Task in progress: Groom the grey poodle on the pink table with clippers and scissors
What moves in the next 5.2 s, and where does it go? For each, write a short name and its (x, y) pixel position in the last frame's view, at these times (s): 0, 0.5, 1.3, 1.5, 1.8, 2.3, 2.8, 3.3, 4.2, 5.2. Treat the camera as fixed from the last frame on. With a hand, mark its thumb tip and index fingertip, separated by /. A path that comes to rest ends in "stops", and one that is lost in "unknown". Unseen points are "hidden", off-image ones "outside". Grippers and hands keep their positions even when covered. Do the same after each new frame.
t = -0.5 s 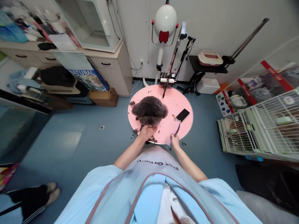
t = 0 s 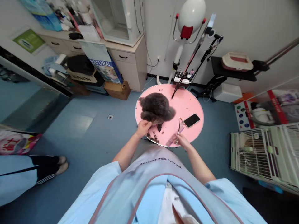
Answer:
grey poodle: (156, 109) (151, 106) (149, 106) (148, 106) (148, 107) (147, 108) (149, 110) (147, 110) (148, 107) (149, 108)
curved steel scissors: (174, 142) (165, 134) (164, 127) (163, 127) (162, 125) (163, 121) (161, 117) (157, 114) (167, 124) (167, 117)
left hand: (152, 121)/(148, 127) (151, 119)/(145, 126) (147, 120)/(141, 127) (147, 120)/(141, 127) (148, 121)/(142, 128) (149, 122)/(143, 129) (150, 124)/(145, 130) stops
right hand: (173, 135)/(174, 136) (164, 143)/(162, 138) (165, 140)/(162, 136) (164, 138)/(160, 135) (163, 138)/(160, 134) (171, 132)/(167, 131) (168, 127)/(165, 126) (165, 121)/(163, 121) (176, 137)/(172, 136) (177, 123)/(170, 118)

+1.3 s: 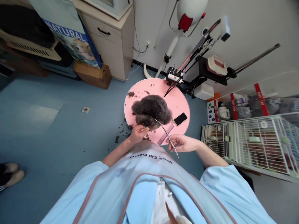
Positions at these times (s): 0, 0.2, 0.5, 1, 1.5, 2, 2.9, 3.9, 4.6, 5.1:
curved steel scissors: (168, 136) (168, 137) (167, 135) (168, 131) (168, 128) (164, 124) (172, 134) (170, 123) (173, 124) (165, 130)
left hand: (150, 128)/(141, 134) (150, 129)/(141, 135) (151, 130)/(142, 136) (152, 131)/(143, 136) (151, 131)/(145, 136) (151, 131)/(144, 136) (153, 129)/(148, 135) (153, 129)/(146, 135) stops
right hand: (172, 152)/(166, 146) (171, 151)/(164, 145) (171, 150)/(165, 144) (178, 144)/(172, 141) (179, 142)/(172, 138) (175, 134)/(171, 134) (182, 148)/(178, 147) (180, 131)/(173, 124) (175, 129)/(170, 121) (171, 141)/(165, 135)

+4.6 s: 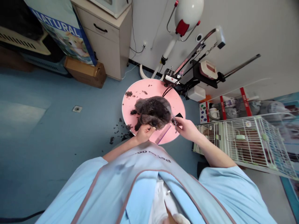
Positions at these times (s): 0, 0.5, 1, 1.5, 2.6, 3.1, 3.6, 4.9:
curved steel scissors: (174, 123) (166, 129) (164, 130) (164, 133) (169, 125) (168, 122) (176, 133) (166, 133)
right hand: (176, 127)/(171, 120) (171, 140)/(166, 133) (167, 138)/(163, 131) (166, 139)/(162, 132) (182, 132)/(175, 125) (181, 127)/(174, 121) (189, 144)/(175, 141) (176, 146)/(166, 141)

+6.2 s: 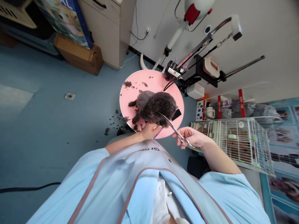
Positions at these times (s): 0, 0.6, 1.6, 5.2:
curved steel scissors: (176, 131) (171, 132) (163, 138) (161, 133)
right hand: (185, 144)/(174, 137) (178, 145)/(169, 137) (170, 152)/(164, 147) (151, 147)/(154, 137)

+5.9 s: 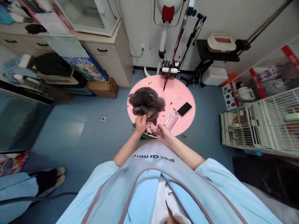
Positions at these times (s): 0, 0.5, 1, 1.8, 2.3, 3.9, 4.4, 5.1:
purple grooming comb: (172, 123) (171, 122) (149, 115) (158, 122) (163, 127) stops
curved steel scissors: (152, 135) (168, 125) (155, 134) (158, 120) (160, 110) (166, 115) (163, 114) (163, 114)
left hand: (146, 114)/(147, 120) (142, 117)/(139, 123) (145, 115)/(141, 123) (143, 117)/(140, 124) (147, 119)/(142, 126) (151, 119)/(145, 126) stops
right hand: (157, 126)/(157, 128) (166, 128)/(171, 127) (161, 124)/(158, 119) unknown

